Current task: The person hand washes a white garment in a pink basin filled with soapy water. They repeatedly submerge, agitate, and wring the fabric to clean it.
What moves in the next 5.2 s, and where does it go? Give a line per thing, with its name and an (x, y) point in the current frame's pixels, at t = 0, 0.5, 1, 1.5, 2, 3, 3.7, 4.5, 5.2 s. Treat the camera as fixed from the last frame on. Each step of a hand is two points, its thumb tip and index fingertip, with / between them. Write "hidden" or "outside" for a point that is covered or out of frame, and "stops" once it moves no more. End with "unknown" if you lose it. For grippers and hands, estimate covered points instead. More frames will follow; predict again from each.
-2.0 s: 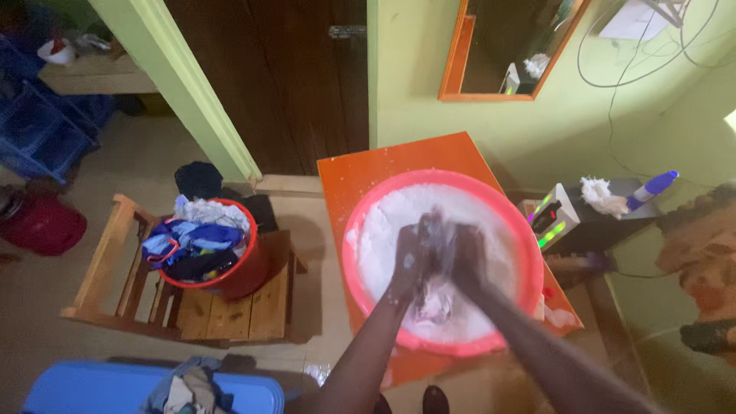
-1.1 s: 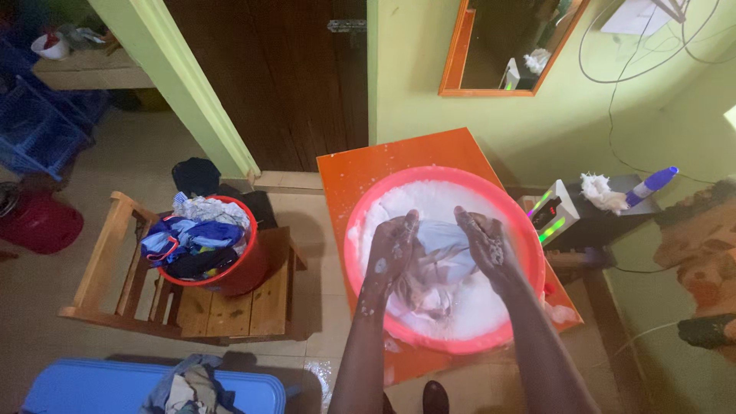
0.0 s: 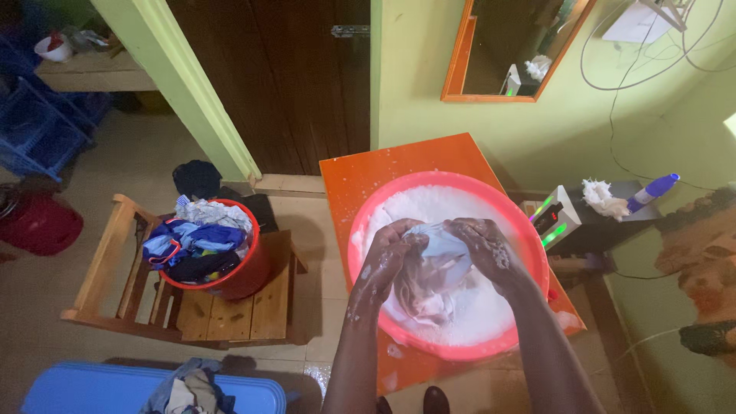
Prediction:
white printed garment: (432, 267) (425, 266) (429, 267) (430, 269) (440, 291) (441, 284) (427, 298) (437, 269) (432, 275)
left hand: (423, 239)/(427, 233) (404, 226)/(410, 228) (406, 227)/(408, 224) (411, 223)/(416, 230) (446, 200)/(443, 208) (438, 274)/(425, 274) (411, 291)/(399, 291) (414, 222)/(417, 224) (394, 246)/(384, 245)
right hand: (454, 229)/(447, 227) (441, 232)/(437, 237) (450, 231)/(443, 233) (444, 229)/(440, 232) (458, 229)/(468, 228) (468, 245)/(470, 235) (443, 273)/(450, 272) (466, 236)/(453, 227) (477, 252)/(491, 250)

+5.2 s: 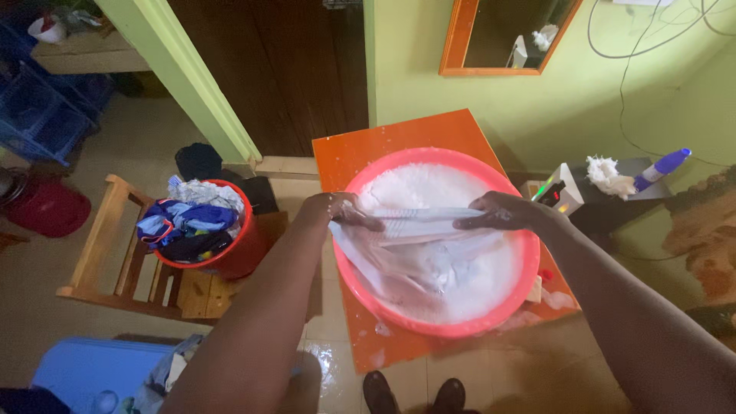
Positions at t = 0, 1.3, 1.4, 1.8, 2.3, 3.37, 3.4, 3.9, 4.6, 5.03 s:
white printed garment: (416, 248) (425, 228) (428, 218) (436, 251) (425, 258) (413, 256) (413, 255) (423, 230) (427, 230) (429, 239)
left hand: (378, 220)/(370, 220) (355, 187)/(358, 190) (353, 173)/(362, 178) (401, 197)/(375, 207) (369, 238)/(354, 233) (340, 248)/(333, 246) (340, 247)/(334, 244) (342, 194)/(331, 188) (352, 184)/(352, 181) (361, 178)/(362, 185)
right hand: (459, 225)/(476, 224) (518, 189)/(515, 198) (523, 184)/(507, 195) (493, 204)/(498, 215) (501, 248)/(523, 222) (499, 224)/(495, 225) (499, 223)/(494, 223) (526, 199)/(521, 201) (504, 228)/(498, 215) (493, 245)/(492, 223)

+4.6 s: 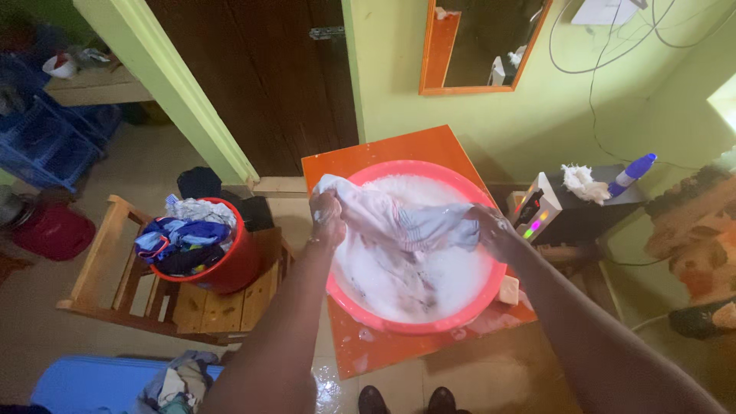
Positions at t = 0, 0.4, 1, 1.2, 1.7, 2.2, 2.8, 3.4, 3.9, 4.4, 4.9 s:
white printed garment: (403, 230) (403, 237) (409, 233) (407, 227) (407, 232) (396, 230) (401, 230) (400, 221) (400, 216) (403, 217) (386, 231)
left hand: (334, 190)/(335, 188) (340, 184)/(343, 190) (338, 178)/(351, 183) (334, 178)/(349, 187) (348, 190)/(357, 196) (380, 185)/(385, 163) (364, 186)/(372, 170) (314, 162)/(320, 154) (321, 176)/(323, 175) (306, 182)/(310, 184) (293, 188)/(296, 190)
right hand: (471, 224)/(466, 213) (458, 238)/(459, 220) (465, 255)/(446, 227) (459, 223)/(450, 211) (459, 224)/(459, 213) (420, 220)/(425, 202) (421, 207)/(431, 191) (458, 225)/(462, 207) (460, 218)/(469, 228) (475, 207)/(478, 213) (461, 242)/(468, 231)

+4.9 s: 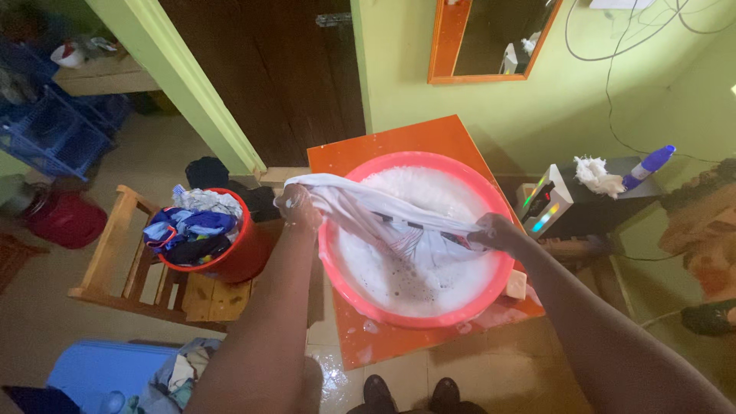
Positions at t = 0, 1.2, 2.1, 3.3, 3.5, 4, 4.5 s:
white printed garment: (393, 227) (400, 234) (394, 227) (405, 189) (413, 190) (409, 215) (424, 229)
left hand: (299, 183)/(302, 185) (270, 200)/(271, 206) (252, 190)/(260, 190) (404, 164)/(404, 163) (399, 170)/(407, 181) (399, 173)/(405, 185) (402, 161)/(425, 186)
right hand: (470, 238)/(476, 227) (497, 234)/(510, 212) (507, 210)/(505, 207) (406, 194)/(410, 195) (409, 179)/(417, 180) (411, 205)/(414, 207) (422, 177)/(418, 180)

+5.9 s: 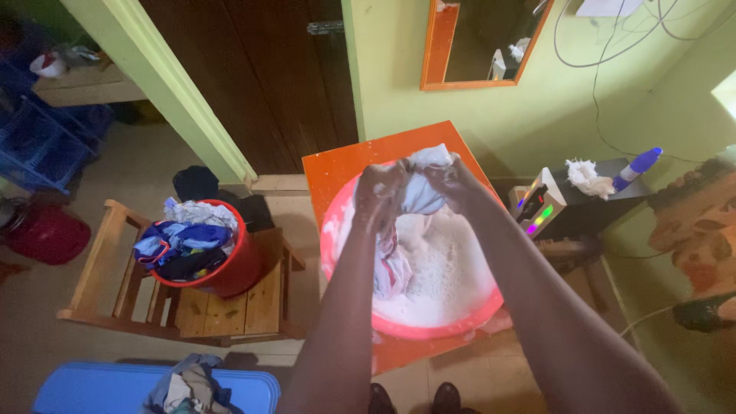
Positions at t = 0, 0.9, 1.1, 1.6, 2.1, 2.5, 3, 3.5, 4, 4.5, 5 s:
white printed garment: (412, 207) (404, 221) (405, 225) (402, 235) (410, 237) (418, 211) (414, 237) (423, 236) (421, 230) (420, 223) (419, 212)
left hand: (403, 166)/(398, 184) (387, 176)/(392, 193) (395, 176)/(396, 194) (385, 178)/(391, 196) (408, 185)/(414, 207) (405, 195)/(404, 212) (400, 185)/(400, 199) (415, 187)/(415, 202) (410, 167)/(412, 183) (423, 180)/(423, 197) (412, 193)/(413, 208)
right hand: (437, 166)/(428, 165) (415, 192)/(419, 192) (419, 174)/(417, 176) (396, 206)/(410, 194) (419, 195)/(416, 186) (416, 196)/(413, 186) (414, 217)/(422, 214) (430, 200)/(432, 201) (419, 183)/(430, 181) (427, 172)/(414, 180) (433, 181)/(423, 178)

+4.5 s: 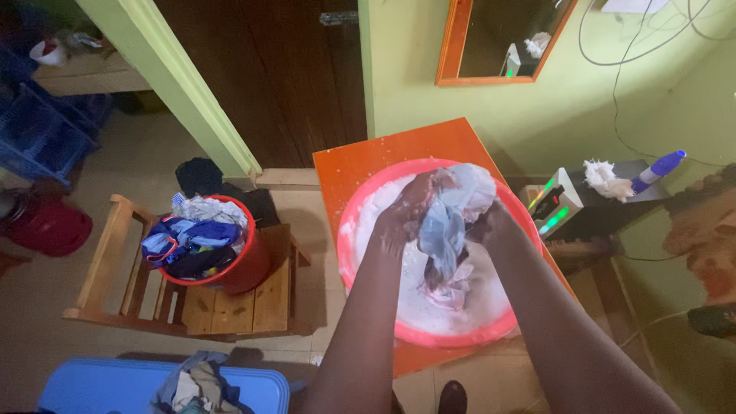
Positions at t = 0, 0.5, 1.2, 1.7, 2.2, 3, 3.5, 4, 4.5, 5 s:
white printed garment: (446, 230) (440, 217) (472, 212) (428, 216) (444, 247) (437, 280) (437, 271) (439, 245) (428, 249) (426, 256)
left hand: (452, 186)/(450, 204) (433, 197)/(433, 212) (460, 180)/(462, 192) (427, 171)/(437, 183) (444, 187)/(450, 200) (416, 207)/(426, 216) (418, 219)/(428, 217) (413, 220)/(411, 211) (393, 218)/(396, 215) (390, 227)/(390, 219)
right hand: (455, 178)/(439, 185) (456, 185)/(445, 181) (463, 180)/(454, 181) (446, 185)/(445, 173) (476, 197)/(463, 191) (430, 187)/(433, 196) (453, 194)/(446, 201) (459, 214)/(454, 197) (456, 210)/(452, 204) (457, 206)/(452, 202)

